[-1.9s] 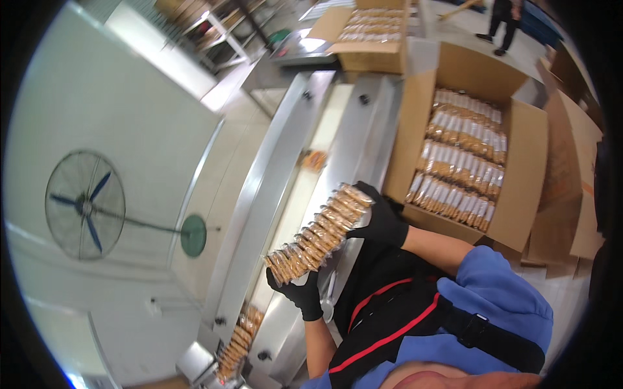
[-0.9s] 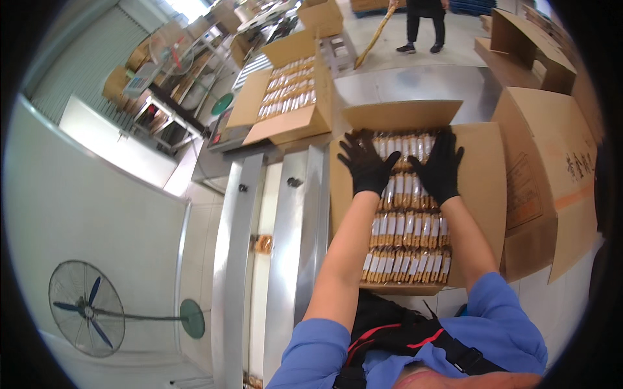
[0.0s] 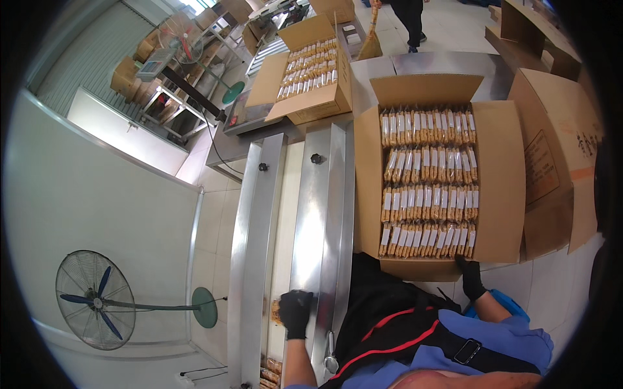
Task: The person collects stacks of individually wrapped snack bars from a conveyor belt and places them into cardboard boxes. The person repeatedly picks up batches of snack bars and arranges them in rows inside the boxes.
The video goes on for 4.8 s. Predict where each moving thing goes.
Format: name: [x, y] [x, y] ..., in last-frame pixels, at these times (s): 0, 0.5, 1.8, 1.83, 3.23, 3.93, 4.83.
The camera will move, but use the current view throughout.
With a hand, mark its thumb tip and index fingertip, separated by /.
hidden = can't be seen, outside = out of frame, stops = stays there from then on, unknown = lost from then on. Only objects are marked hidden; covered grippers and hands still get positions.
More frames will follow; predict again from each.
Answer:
stack of wrapped snack bars: [428, 127] [420, 114] [351, 39] [356, 37] hidden hidden hidden
cardboard box full of snack bars: [430, 180] [434, 172] [355, 58] [360, 56] [359, 45] stops
cardboard box with black lettering: [557, 160] [557, 160] [557, 160] [557, 160] [559, 146] [386, 163] [389, 168]
left hand: [315, 294]/[306, 296] [398, 252]/[409, 251] [338, 250]/[328, 237] [344, 252]/[334, 239] [388, 273]/[382, 251] [326, 211]/[326, 203] [323, 204]/[300, 201]
right hand: [456, 258]/[457, 257] [492, 229]/[495, 220] [369, 78]/[369, 62] [370, 80]/[369, 62] [576, 214]/[572, 198] [474, 173]/[455, 177] [471, 174]/[478, 153]

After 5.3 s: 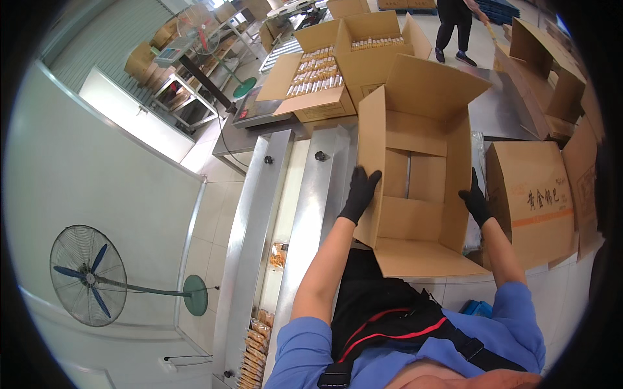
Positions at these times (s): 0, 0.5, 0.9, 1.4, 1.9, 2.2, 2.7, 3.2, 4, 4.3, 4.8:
single wrapped snack bar: [278, 255] [278, 255] [278, 255] [278, 255] [278, 255] [278, 255] [261, 265] [248, 311] hidden hidden hidden
cardboard box with black lettering: [417, 175] [398, 174] [391, 178] [417, 163] [407, 184] stops
stack of wrapped snack bars: hidden hidden hidden [254, 338] [254, 338] [254, 338] [254, 338] [243, 347] [254, 345] [254, 340] [258, 311]
left hand: [376, 174]/[360, 168] [369, 187]/[352, 169] [397, 283]/[403, 254] [399, 239]/[398, 237] [353, 268]/[338, 257] [284, 294]/[275, 293] [274, 311]/[268, 312] [271, 309]/[245, 301] [271, 370]/[240, 360] [266, 368]/[248, 358] [271, 338]/[247, 326]
right hand: [455, 188]/[461, 167] [443, 170]/[445, 142] [439, 160]/[441, 135] [445, 158]/[441, 136] [410, 171]/[416, 147] [293, 229]/[287, 209] [281, 256]/[274, 242] [274, 290]/[262, 286] [251, 309]/[259, 303] [253, 313]/[257, 301] [269, 266]/[261, 259]

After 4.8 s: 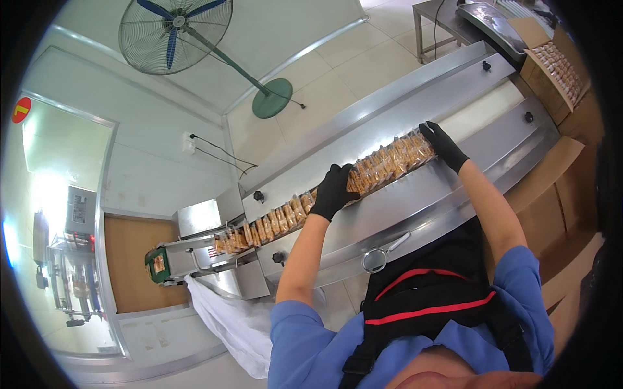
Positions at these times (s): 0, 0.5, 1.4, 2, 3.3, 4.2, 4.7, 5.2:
stack of wrapped snack bars: [389, 163] [371, 167] [394, 193] [401, 195] [535, 271] [518, 252] stops
stack of wrapped snack bars: [273, 226] [273, 226] [273, 226] [273, 226] [273, 226] [273, 226] [325, 197] [354, 181]
left hand: [357, 196]/[349, 164] [357, 188]/[326, 172] [375, 187]/[335, 167] [379, 222]/[343, 203] [498, 233]/[528, 230] [417, 196]/[406, 176] [292, 216]/[266, 217] [331, 197]/[310, 197]
right hand: [423, 138]/[419, 125] [401, 171]/[406, 125] [403, 181]/[425, 133] [425, 200]/[444, 164] [520, 298]/[538, 275] [510, 217]/[523, 201] [360, 175]/[375, 158] [388, 152]/[390, 138]

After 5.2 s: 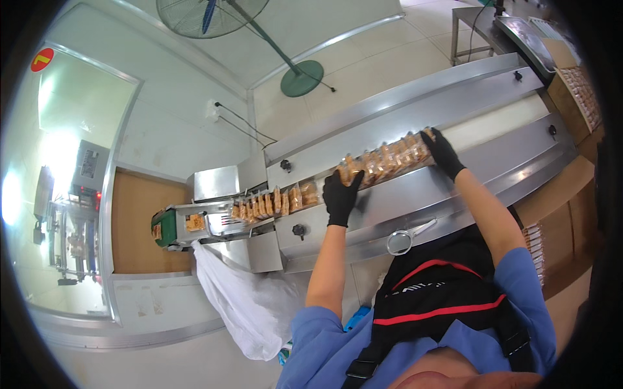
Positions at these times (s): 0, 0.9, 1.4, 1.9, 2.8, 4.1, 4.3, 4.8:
stack of wrapped snack bars: [386, 161] [392, 148] [409, 194] [447, 211] [444, 212] [469, 203] [457, 213] [449, 212]
single wrapped snack bar: [310, 194] [310, 194] [310, 194] [310, 194] [310, 194] [384, 209] [399, 228] [397, 226]
left hand: [358, 177]/[335, 175] [375, 163]/[349, 145] [390, 188]/[366, 191] [421, 229]/[397, 204] [404, 232]/[403, 215] [386, 220]/[381, 193] [404, 231]/[393, 209] [399, 225]/[382, 204]
right hand: [417, 141]/[419, 128] [414, 153]/[437, 111] [422, 185]/[445, 143] [459, 209]/[485, 166] [446, 210]/[463, 171] [409, 238]/[408, 223] [477, 185]/[483, 171] [474, 201]/[485, 179]

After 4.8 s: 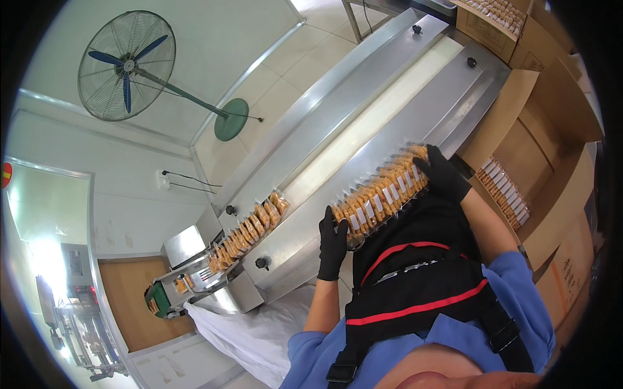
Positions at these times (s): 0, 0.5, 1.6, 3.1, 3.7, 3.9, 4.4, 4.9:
stack of wrapped snack bars: [382, 195] [369, 188] [362, 176] [533, 174] [519, 172] stops
stack of wrapped snack bars: [249, 231] [249, 231] [249, 231] [249, 231] [249, 231] [249, 231] [282, 196] [263, 203]
left hand: [349, 223]/[327, 209] [356, 223]/[308, 211] [348, 178]/[314, 176] [522, 174]/[520, 142] [519, 174]/[520, 141] [509, 184]/[519, 154] [261, 219]/[241, 225] [260, 214]/[241, 225]
right hand: [416, 171]/[421, 145] [398, 188]/[409, 144] [370, 166]/[387, 115] [532, 184]/[551, 188] [521, 176]/[541, 179] [526, 180]/[543, 181] [363, 151]/[374, 132] [310, 166]/[318, 161]

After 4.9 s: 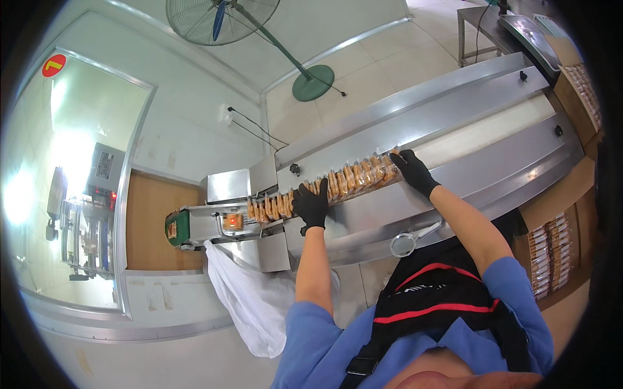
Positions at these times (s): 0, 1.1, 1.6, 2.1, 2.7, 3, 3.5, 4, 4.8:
stack of wrapped snack bars: [360, 176] [399, 152] [417, 187] [423, 183] [438, 187] [481, 190] [504, 197] [590, 249] [587, 238]
left hand: [325, 183]/[300, 186] [377, 166]/[340, 151] [404, 189]/[362, 167] [412, 179]/[371, 157] [411, 205]/[382, 180] [452, 201]/[427, 166] [477, 208]/[454, 155] [581, 244]/[600, 207] [586, 235]/[593, 204]
right hand: [393, 158]/[400, 156] [421, 150]/[450, 107] [436, 176]/[462, 139] [441, 172]/[466, 138] [449, 196]/[479, 165] [487, 205]/[514, 185] [512, 216]/[542, 203] unknown

